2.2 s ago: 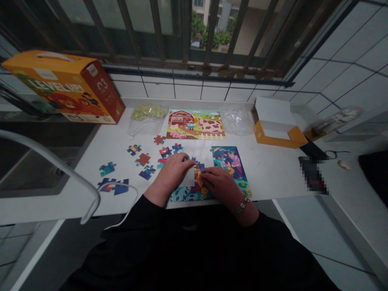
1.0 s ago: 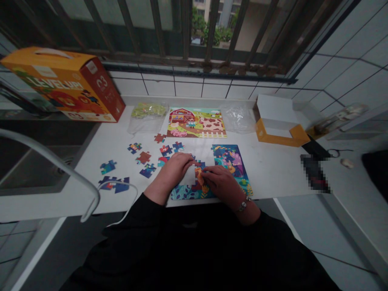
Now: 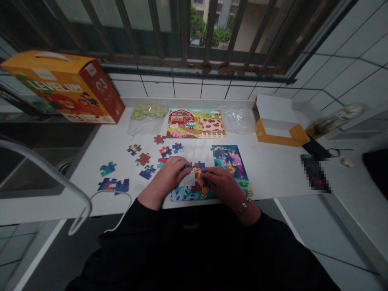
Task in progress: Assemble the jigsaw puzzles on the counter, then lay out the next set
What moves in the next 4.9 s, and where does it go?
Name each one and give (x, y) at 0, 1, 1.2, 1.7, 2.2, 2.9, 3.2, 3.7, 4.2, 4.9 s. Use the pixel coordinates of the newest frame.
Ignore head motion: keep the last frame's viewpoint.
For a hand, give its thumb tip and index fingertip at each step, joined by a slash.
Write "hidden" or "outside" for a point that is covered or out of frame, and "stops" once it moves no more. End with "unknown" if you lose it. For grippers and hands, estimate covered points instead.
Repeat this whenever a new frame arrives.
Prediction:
blue puzzle piece with a brown patch: (189, 168) (182, 163) (182, 163) (182, 169) (183, 167) (178, 165) stops
dark blue puzzle piece: hidden hidden hidden (231, 157) (231, 157) (231, 157) (231, 157) (231, 157) (232, 154) (205, 164)
left hand: (191, 171)/(191, 168) (184, 166)/(184, 164) (185, 167)/(184, 164) (185, 171)/(184, 167) (185, 171)/(184, 167) (200, 199)/(205, 187) (202, 200)/(203, 183) (202, 199)/(202, 182) (203, 199)/(203, 182) (187, 179)/(187, 168)
right hand: (206, 179)/(200, 177) (226, 187)/(220, 185) (230, 187)/(224, 185) (238, 182)/(233, 179) (240, 179)/(235, 175) (234, 176)/(233, 168) (233, 177)/(235, 168) (231, 165)/(235, 160) (227, 160)/(232, 158) (209, 163)/(214, 164)

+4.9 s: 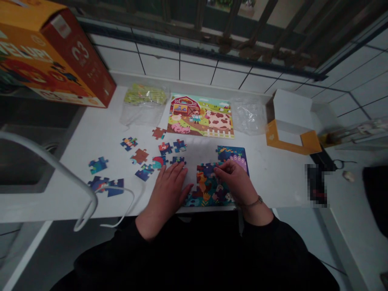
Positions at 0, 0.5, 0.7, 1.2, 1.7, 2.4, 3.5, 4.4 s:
blue puzzle piece with a brown patch: (178, 161) (178, 161) (178, 161) (178, 161) (178, 161) (178, 161) (194, 158) hidden
dark blue puzzle piece: (209, 169) (204, 165) (203, 159) (201, 160) (202, 162) (202, 160) (204, 164) (204, 164)
left hand: (189, 184)/(189, 171) (187, 184)/(189, 174) (192, 191)/(197, 179) (197, 198)/(202, 182) (197, 198)/(202, 181) (192, 191)/(198, 178) (190, 164)/(196, 161) (196, 174)/(199, 163)
right hand: (214, 169)/(219, 169) (208, 164)/(212, 164) (207, 161)/(207, 151) (206, 160)/(207, 156) (207, 160)/(203, 159) (204, 175)/(198, 163) (202, 178)/(199, 165) (240, 185)/(239, 173)

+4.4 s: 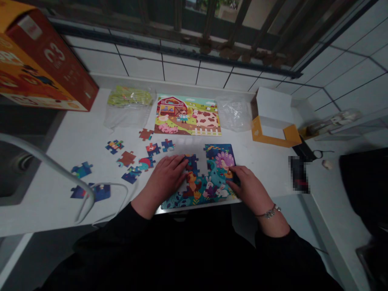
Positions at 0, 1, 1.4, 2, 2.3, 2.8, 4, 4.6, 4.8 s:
blue puzzle piece with an orange fish: (229, 174) (193, 151) (191, 150) (191, 151) (190, 152) stops
red and teal puzzle piece: (146, 162) (146, 162) (146, 162) (146, 162) (146, 162) (146, 162) (151, 173) (164, 181) (165, 183)
left hand: (185, 174)/(188, 163) (187, 176)/(187, 162) (187, 175)/(187, 163) (186, 175)/(188, 162) (186, 174)/(187, 162) (186, 175)/(187, 163) (149, 175)/(148, 169) (159, 182)/(163, 176) (161, 184)/(165, 180)
right hand: (229, 181)/(228, 169) (195, 147)/(197, 148) (193, 151)/(193, 143) (196, 150)/(188, 143) (190, 151)/(188, 145) (191, 154)/(187, 147) (191, 154)/(188, 152) (173, 183)/(168, 176) (174, 185)/(167, 178)

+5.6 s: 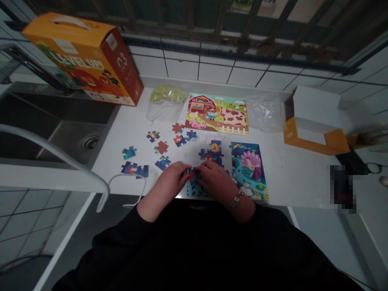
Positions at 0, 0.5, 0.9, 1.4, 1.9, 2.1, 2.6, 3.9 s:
brown puzzle piece: (161, 147) (161, 147) (161, 147) (163, 147) (174, 145) (189, 158) (210, 166) (206, 172)
left hand: (189, 175)/(192, 171) (164, 171)/(156, 163) (163, 168)/(164, 159) (163, 150)/(157, 148) (168, 151)/(166, 148) (183, 153)/(187, 150) (197, 160)/(201, 154) (196, 175)/(197, 173)
right hand: (197, 179)/(196, 172) (198, 180)/(195, 173) (198, 180)/(195, 172) (199, 181)/(196, 173) (202, 176)/(199, 171) (212, 167)/(208, 161) (213, 170)/(211, 159) (209, 176)/(211, 172)

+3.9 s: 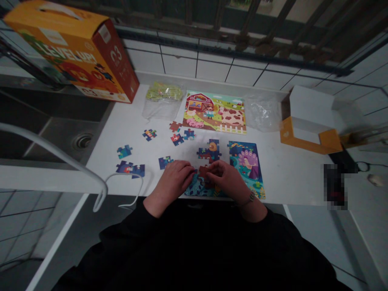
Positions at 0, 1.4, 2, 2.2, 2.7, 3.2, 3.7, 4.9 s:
reddish-brown puzzle piece: (175, 127) (175, 127) (177, 126) (177, 126) (210, 162) (210, 164) (206, 162) (204, 160)
left hand: (193, 175)/(195, 172) (185, 160)/(187, 156) (179, 131)/(176, 127) (177, 131)/(176, 122) (216, 163)/(212, 152) (208, 164)/(212, 161) (198, 170)/(200, 167) (175, 168)/(176, 155)
right hand: (206, 175)/(208, 172) (206, 179)/(200, 174) (206, 184)/(197, 172) (210, 180)/(201, 172) (215, 164)/(215, 162) (213, 169)/(217, 161) (206, 165)/(207, 160) (208, 167)/(203, 164)

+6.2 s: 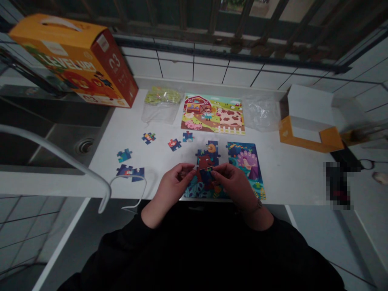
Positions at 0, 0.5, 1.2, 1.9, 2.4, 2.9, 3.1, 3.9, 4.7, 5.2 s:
navy and teal puzzle piece: (206, 175) (203, 176) (203, 144) stops
blue puzzle piece with light blue markings: (188, 137) (188, 137) (188, 137) (188, 137) (188, 137) (202, 140) (223, 156) (222, 162) (222, 165) (222, 165)
left hand: (196, 172)/(194, 168) (200, 178)/(201, 174) (202, 182)/(207, 177) (201, 182)/(207, 177) (201, 183)/(207, 178) (201, 183)/(206, 178) (201, 183)/(207, 177) (202, 181)/(207, 176) (196, 180)/(200, 173) (141, 162)/(135, 153)
right hand: (211, 172)/(212, 173) (207, 178)/(211, 177) (205, 145)/(205, 140) (204, 146)/(203, 142) (191, 140)/(191, 132) (204, 146)/(200, 133) (223, 160)/(220, 144) (228, 170)/(224, 170) (224, 182)/(212, 173) (222, 183)/(210, 176)

